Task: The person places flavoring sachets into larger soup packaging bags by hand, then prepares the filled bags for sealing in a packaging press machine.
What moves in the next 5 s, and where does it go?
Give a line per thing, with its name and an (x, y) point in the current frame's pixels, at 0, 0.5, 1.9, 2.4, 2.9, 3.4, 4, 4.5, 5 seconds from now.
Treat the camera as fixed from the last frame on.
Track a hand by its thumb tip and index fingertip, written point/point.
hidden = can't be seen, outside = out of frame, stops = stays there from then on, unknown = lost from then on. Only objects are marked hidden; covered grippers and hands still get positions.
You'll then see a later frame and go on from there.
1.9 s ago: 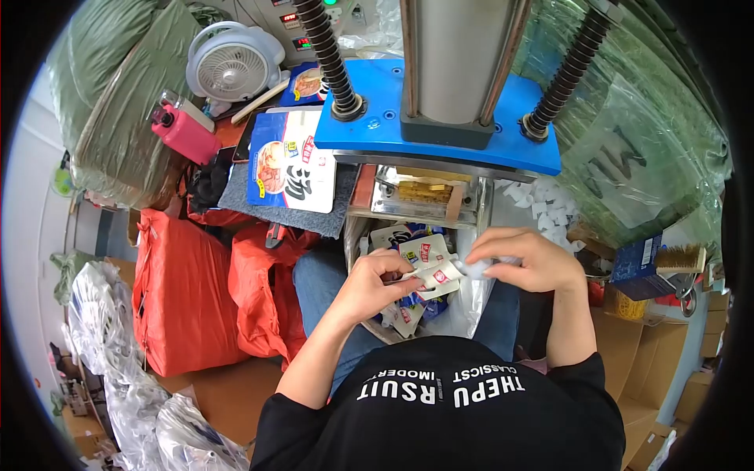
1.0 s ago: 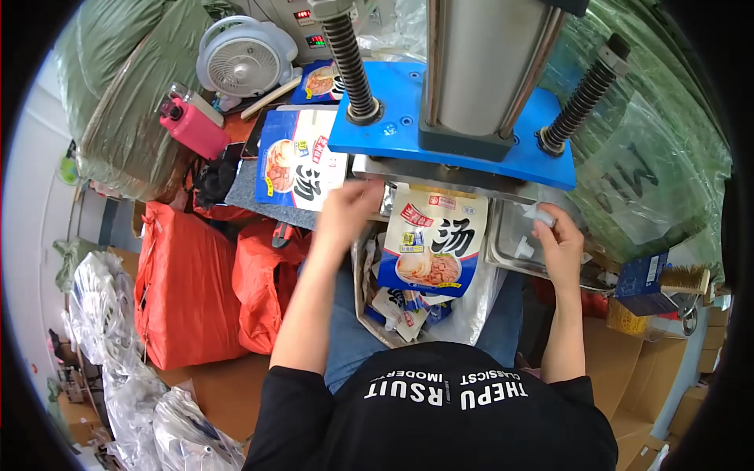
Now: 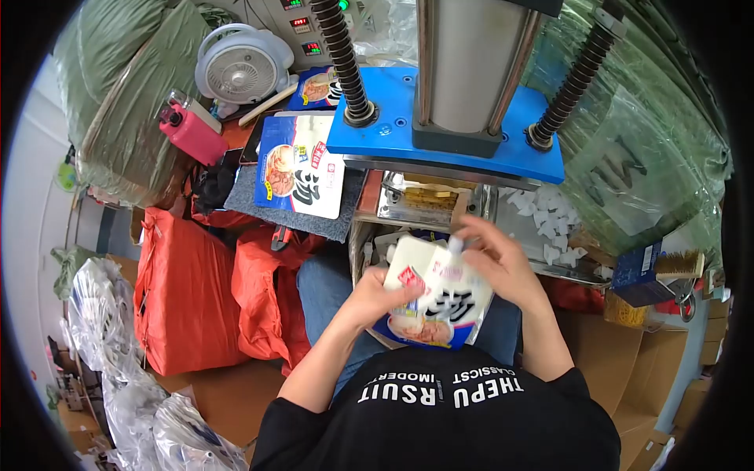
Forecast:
blue and cream soup pouch: (434, 294) (428, 243) hidden hidden hidden hidden hidden hidden hidden
blue and cream soup pouch: (300, 165) (300, 165) (430, 244) (428, 239) hidden hidden hidden hidden hidden
blue and cream soup pouch: hidden hidden (301, 166) (319, 201) (413, 275) (431, 246) (426, 239) hidden hidden
blue and cream soup pouch: hidden hidden hidden (296, 160) (296, 160) (296, 160) (320, 196) (422, 295) (430, 243)
white plastic spout: hidden hidden hidden (511, 207) (450, 254) hidden hidden hidden hidden
white plastic spout: hidden hidden hidden hidden hidden hidden (520, 208) (453, 258) hidden
left hand: (420, 288)/(421, 281) (359, 204)/(347, 186) (413, 217)/(412, 217) (315, 237)/(316, 220) (397, 284)/(396, 280) (409, 215)/(412, 219) (314, 229)/(315, 217) (408, 295)/(406, 289) (410, 217)/(409, 216)
right hand: (470, 258)/(462, 234) (507, 231)/(510, 213) (510, 223)/(509, 203) (513, 210)/(512, 206) (451, 266)/(444, 248) (507, 217)/(509, 198) (513, 219)/(516, 207) (452, 272)/(443, 255) (504, 207)/(508, 197)

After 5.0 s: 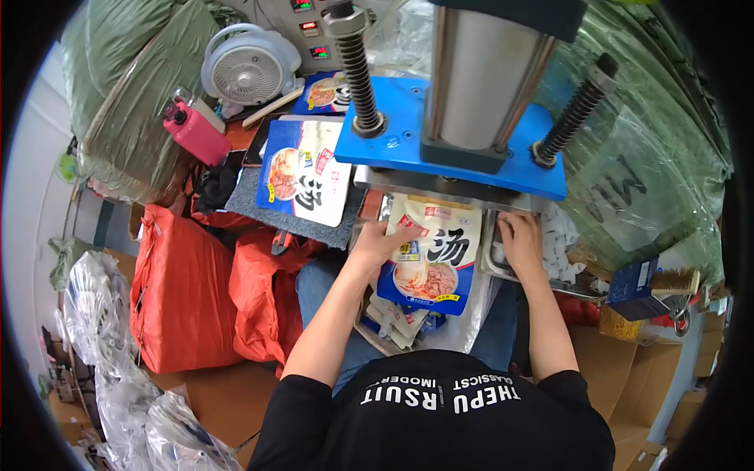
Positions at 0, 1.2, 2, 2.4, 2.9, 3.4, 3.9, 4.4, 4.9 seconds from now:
blue and cream soup pouch: (304, 172) (428, 301) (429, 252) (429, 247) (429, 247) hidden hidden hidden hidden
blue and cream soup pouch: hidden (305, 172) (305, 172) (317, 201) (378, 260) (444, 292) (428, 264) (429, 252) (429, 252)
blue and cream soup pouch: hidden hidden hidden (303, 162) (303, 162) (303, 162) (303, 162) (301, 171) (352, 236)
white plastic spout: hidden (481, 261) hidden hidden (439, 210) hidden hidden hidden hidden
white plastic spout: hidden hidden (498, 254) (515, 231) (459, 270) (479, 273) (438, 204) hidden hidden
white plastic spout: hidden hidden hidden hidden hidden hidden hidden (510, 222) (488, 257)
left hand: (412, 227)/(410, 226) (416, 296)/(414, 295) (415, 225)/(416, 227) (321, 248)/(319, 219) (376, 285)/(379, 271) (428, 300)/(425, 293) (421, 245)/(419, 243) (328, 218)/(308, 185) (351, 260)/(350, 249)
right hand: (504, 219)/(508, 210) (482, 266)/(479, 252) (508, 260)/(510, 243) (516, 239)/(510, 223) (465, 268)/(462, 258) (482, 280)/(475, 269) (507, 238)/(505, 214) (513, 229)/(513, 215) (494, 256)/(492, 244)

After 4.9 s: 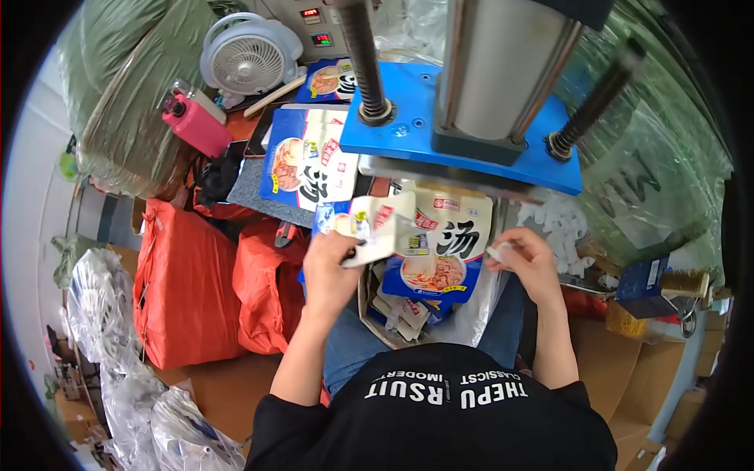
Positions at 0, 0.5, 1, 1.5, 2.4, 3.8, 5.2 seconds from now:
blue and cream soup pouch: (359, 230) (448, 300) (439, 276) (438, 243) hidden hidden hidden
blue and cream soup pouch: (309, 159) (309, 159) (309, 159) (309, 159) (439, 308) (431, 248) hidden
blue and cream soup pouch: hidden hidden hidden hidden (310, 161) (423, 287) (438, 241)
blue and cream soup pouch: hidden hidden hidden hidden hidden (316, 159) (268, 181)
white plastic spout: (498, 251) (489, 253) (459, 221) hidden hidden hidden hidden
white plastic spout: hidden hidden hidden (533, 214) (461, 266) (442, 228) hidden
left hand: (357, 254)/(356, 242) (431, 293)/(428, 290) (428, 265)/(428, 260) (357, 195)/(341, 173) (424, 302)/(425, 296) (405, 294)/(403, 283) (258, 202)/(258, 195)
right hand: (505, 250)/(503, 237) (488, 259)/(485, 246) (501, 251)/(500, 219) (530, 222)/(532, 207) (462, 271)/(460, 256) (471, 271)/(463, 259) (529, 223)/(536, 214)

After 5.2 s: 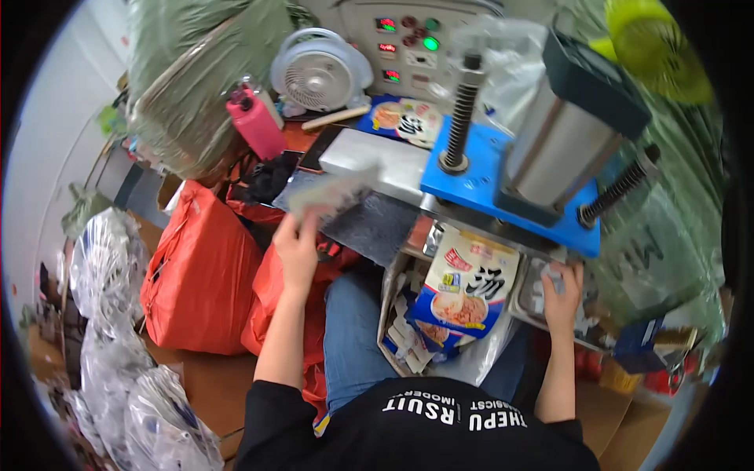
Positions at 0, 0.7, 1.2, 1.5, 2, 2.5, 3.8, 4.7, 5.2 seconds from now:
blue and cream soup pouch: (330, 197) (393, 123) (386, 125) stops
clear plastic bag of pouches: (436, 330) (436, 330) (436, 330) (436, 330) (434, 337) (441, 343) (421, 326) (429, 325) (435, 325)
left hand: (317, 213)/(318, 207) (395, 153)/(388, 133) (387, 362)/(385, 344) (380, 302)/(369, 288) (330, 288)/(336, 288) (344, 297)/(355, 293) (436, 301)/(444, 295) (440, 310)/(439, 308) (445, 292)/(444, 296)
right hand: (548, 278)/(555, 272) (531, 313)/(541, 295) (454, 311)/(451, 294) (481, 335)/(495, 315) (537, 339)/(530, 341) (535, 344)/(529, 340) (437, 314)/(440, 312) (450, 295)/(447, 293) (462, 291)/(461, 292)

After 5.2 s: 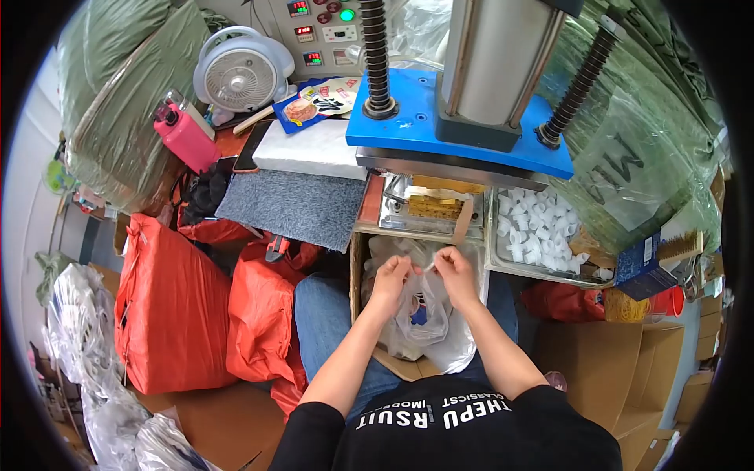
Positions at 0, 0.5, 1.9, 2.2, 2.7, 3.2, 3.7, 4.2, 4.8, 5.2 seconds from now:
clear plastic bag of pouches: (412, 303) (408, 303) (408, 302) (408, 301) (406, 301) (406, 302) (411, 306) (400, 310) (224, 417) hidden
left hand: (415, 265)/(414, 270) (425, 273)/(420, 271) (416, 277)/(413, 279) (416, 277)/(411, 279) (417, 282)/(412, 283) (415, 295)/(411, 294) (416, 346)/(413, 345) (401, 390)/(401, 380) outside/(154, 470) unknown
right hand: (433, 260)/(433, 261) (431, 269)/(427, 265) (426, 274)/(421, 275) (423, 274)/(421, 277) (423, 274)/(423, 277) (423, 265)/(426, 269) (440, 247)/(442, 235) (420, 272)/(417, 259) (431, 198)/(406, 178) unknown

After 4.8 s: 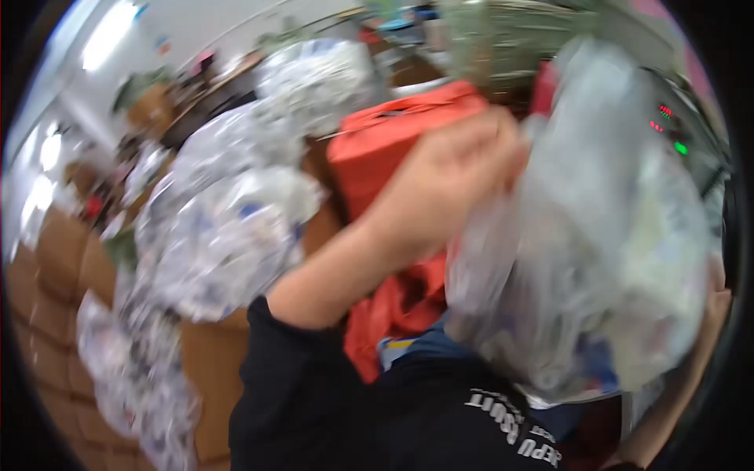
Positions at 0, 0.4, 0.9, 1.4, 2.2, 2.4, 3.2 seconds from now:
clear plastic bag of pouches: (583, 235) (159, 274) hidden hidden hidden hidden hidden
empty clear plastic bag: hidden hidden hidden (562, 370) (572, 388) (581, 404) (591, 381)
left hand: (521, 183)/(530, 184) (31, 270)/(37, 245) (242, 353)/(241, 354) (495, 261)/(498, 257) (563, 388)/(552, 392) (560, 386)/(550, 391) (576, 337)/(581, 341)
right hand: (699, 261)/(692, 251) (338, 270)/(328, 269) (474, 316)/(461, 314) (589, 401)/(593, 397) (578, 398)/(575, 399) (602, 438)/(601, 428) (579, 421)/(582, 420)

